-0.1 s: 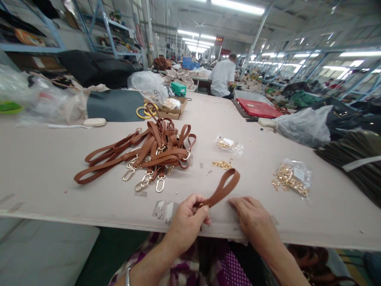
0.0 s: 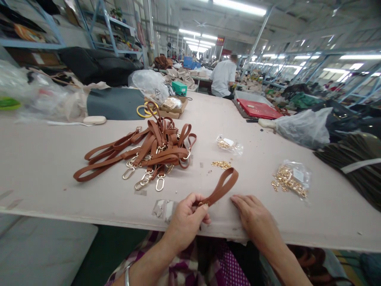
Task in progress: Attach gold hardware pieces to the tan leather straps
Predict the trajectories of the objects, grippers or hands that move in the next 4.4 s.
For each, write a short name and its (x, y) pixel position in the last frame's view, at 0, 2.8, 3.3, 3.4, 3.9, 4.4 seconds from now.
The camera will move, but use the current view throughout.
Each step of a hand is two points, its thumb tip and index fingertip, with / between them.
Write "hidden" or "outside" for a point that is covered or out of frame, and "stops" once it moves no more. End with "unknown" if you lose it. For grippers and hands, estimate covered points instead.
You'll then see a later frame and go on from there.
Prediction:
tan leather strap with gold clasp: (103, 166) hidden (125, 180) (128, 177) (112, 167) (154, 222)
right hand: (240, 204)/(231, 199) (311, 238)/(306, 230) (228, 181)/(225, 177) unknown

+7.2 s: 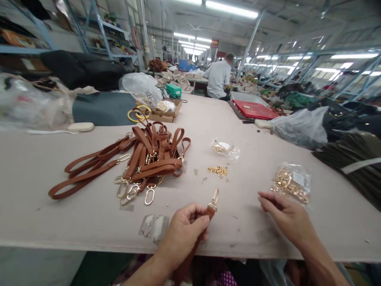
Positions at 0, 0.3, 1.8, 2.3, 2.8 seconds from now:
tan leather strap with gold clasp: (195, 242) (203, 228) hidden hidden hidden
tan leather strap with gold clasp: (83, 180) (83, 180) hidden hidden (75, 196)
right hand: (263, 200)/(259, 196) (225, 222)/(221, 225) unknown

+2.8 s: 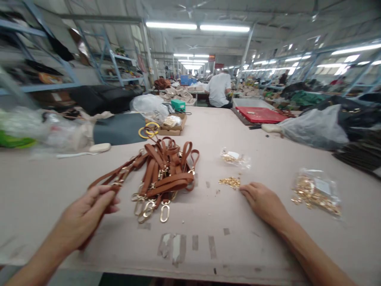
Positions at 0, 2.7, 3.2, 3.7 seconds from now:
tan leather strap with gold clasp: (98, 214) (229, 242) (222, 251) (215, 256)
left hand: (123, 195)/(121, 193) (235, 251)/(236, 239) (236, 240)/(237, 240) (240, 242)/(237, 240)

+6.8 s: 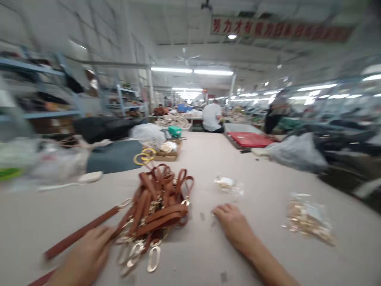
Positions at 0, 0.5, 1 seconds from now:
right hand: (220, 216)/(215, 216) (230, 226)/(227, 228) (261, 247)/(263, 260)

